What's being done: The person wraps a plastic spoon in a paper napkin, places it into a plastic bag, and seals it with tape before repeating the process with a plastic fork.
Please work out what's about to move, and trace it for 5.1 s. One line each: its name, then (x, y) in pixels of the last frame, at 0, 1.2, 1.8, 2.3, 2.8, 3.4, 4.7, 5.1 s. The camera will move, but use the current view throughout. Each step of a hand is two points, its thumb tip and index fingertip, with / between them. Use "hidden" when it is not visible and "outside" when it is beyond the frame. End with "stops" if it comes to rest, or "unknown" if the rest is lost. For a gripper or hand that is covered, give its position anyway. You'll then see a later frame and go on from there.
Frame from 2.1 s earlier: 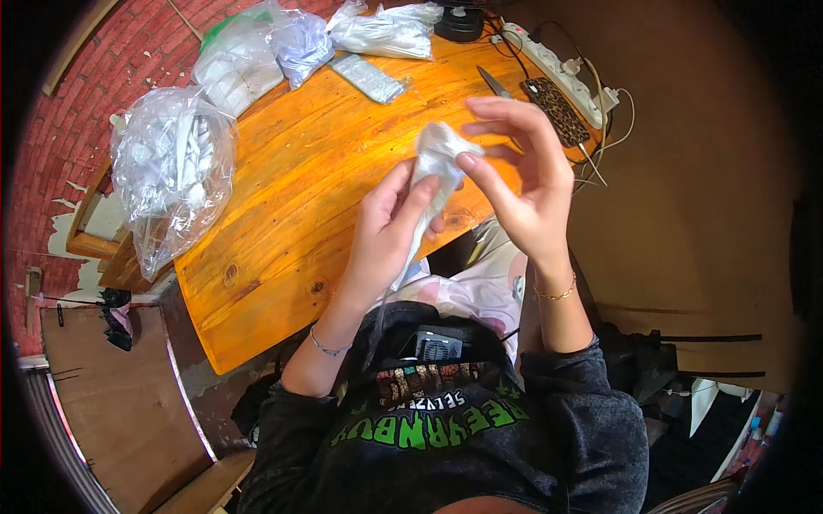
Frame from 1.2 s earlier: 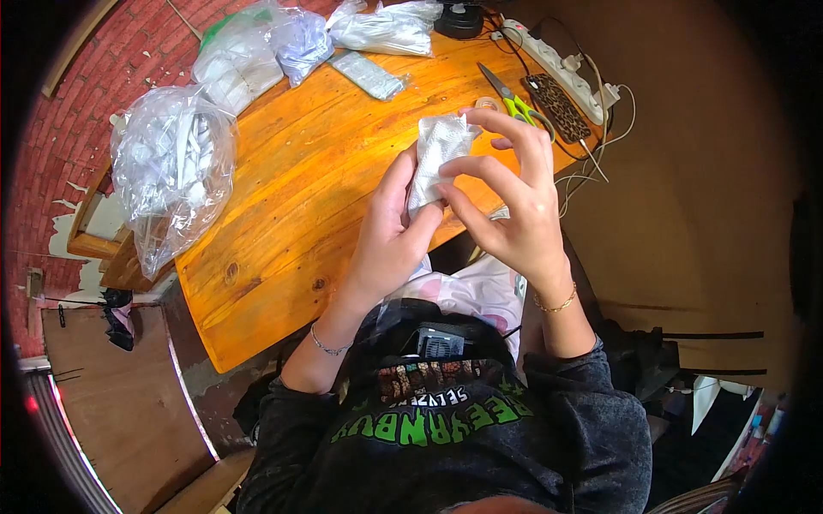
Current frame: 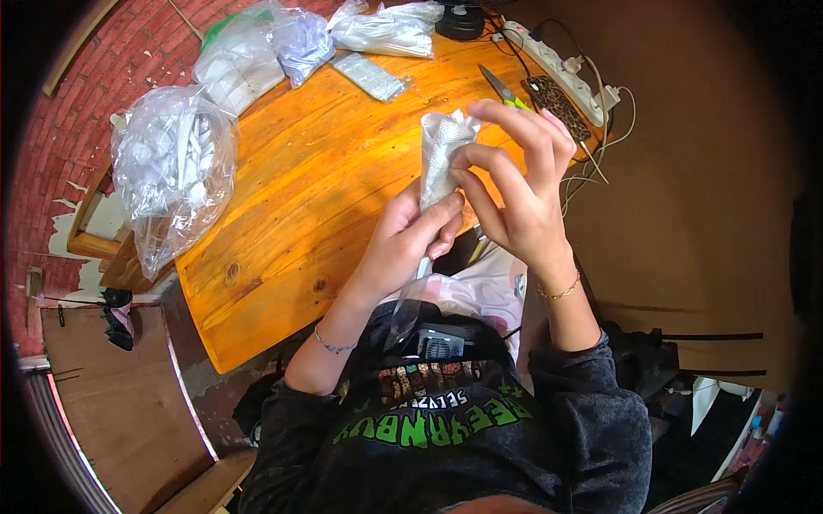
plastic spoon wrapped in white napkin: (438, 173) (452, 148) (452, 146) (445, 172) (460, 145) (439, 170) (405, 197) (414, 196)
small clear plastic bag: (428, 225) (435, 205) (437, 192) (437, 191) (451, 170) (447, 137) (403, 161) (415, 162)
left hand: (456, 200)/(462, 197) (447, 191)/(437, 167) (452, 195)/(448, 182) (458, 196)/(450, 188) (471, 224)/(465, 200) (449, 215)/(453, 230) (434, 233)/(433, 249) (442, 229)/(440, 245)
right hand: (467, 174)/(475, 160) (472, 170)/(478, 150) (473, 163)/(480, 149) (475, 154)/(478, 140) (520, 109)/(522, 92) (506, 28)/(521, 14) (446, 24)/(416, 37) (441, 62)/(423, 55)

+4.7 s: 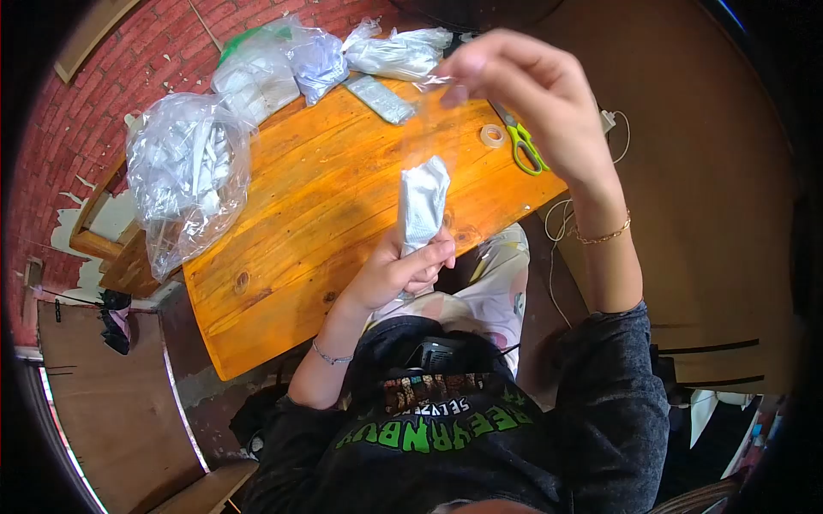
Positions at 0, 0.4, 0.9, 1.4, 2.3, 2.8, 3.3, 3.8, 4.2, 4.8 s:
plastic spoon wrapped in white napkin: (422, 212) (430, 211) (430, 231) (430, 212) (453, 210) (459, 225) (445, 184) (426, 201) (429, 228) (452, 232)
small clear plastic bag: (427, 177) (437, 179) (438, 214) (440, 194) (456, 192) (461, 231) (447, 187) (427, 203) (430, 229) (452, 234)
left hand: (447, 245)/(445, 260) (454, 241)/(451, 256) (463, 272)/(464, 260) (430, 236)/(463, 254) (422, 167)/(424, 154) (410, 159)/(430, 147) (441, 160)/(462, 154) (427, 180)/(440, 160) (428, 208)/(435, 194) (456, 219)/(460, 199)
right hand: (474, 64)/(447, 72) (467, 95)/(452, 88) (482, 138)/(458, 151) (467, 108)/(451, 108) (476, 146)/(473, 145) (486, 158)/(478, 146) (482, 148)/(475, 141) (544, 151)/(547, 116) (516, 241)/(513, 244) (500, 244)/(498, 246)

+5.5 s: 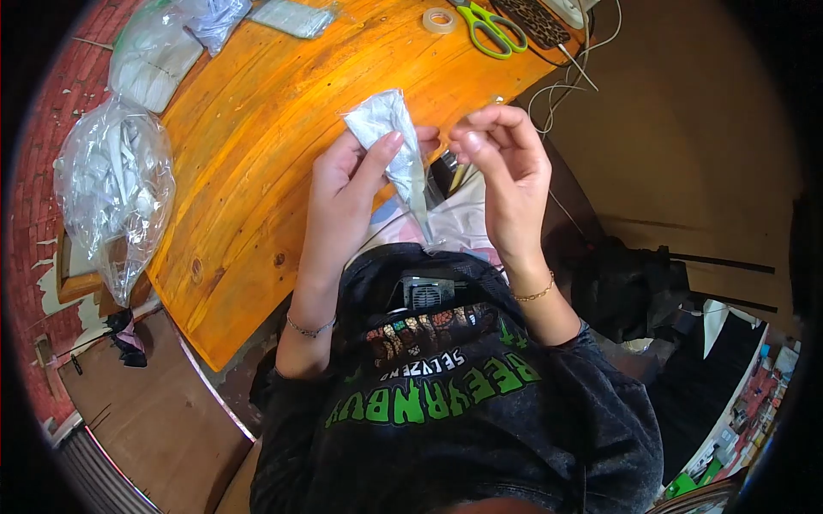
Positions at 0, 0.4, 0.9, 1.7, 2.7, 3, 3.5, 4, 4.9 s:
plastic spoon wrapped in white napkin: (395, 149) (387, 139) (390, 143) (401, 97) (403, 97) (398, 96) (400, 98) (394, 98) (379, 90)
small clear plastic bag: (397, 153) (390, 143) (394, 148) (405, 104) (409, 106) (405, 103) (407, 106) (401, 107) (388, 98)
small piece of clear tape: (457, 130) (439, 110) (444, 100) (448, 132) (428, 121) (432, 133) (423, 123) hidden hidden
left hand: (394, 136)/(400, 105) (380, 125)/(383, 87) (380, 131)/(397, 112) (390, 82)/(405, 75) (406, 90)/(411, 86) (397, 87)/(402, 81) (401, 95)/(406, 86) (408, 103)/(403, 87) (382, 91)/(382, 70)
right hand: (455, 143)/(471, 113) (401, 158)/(439, 113) (412, 154)/(445, 104) (451, 130)/(457, 128) (431, 126)/(436, 128) (436, 140)/(442, 138) (428, 126)/(433, 127) (423, 118)/(423, 125) (410, 167)/(437, 186)

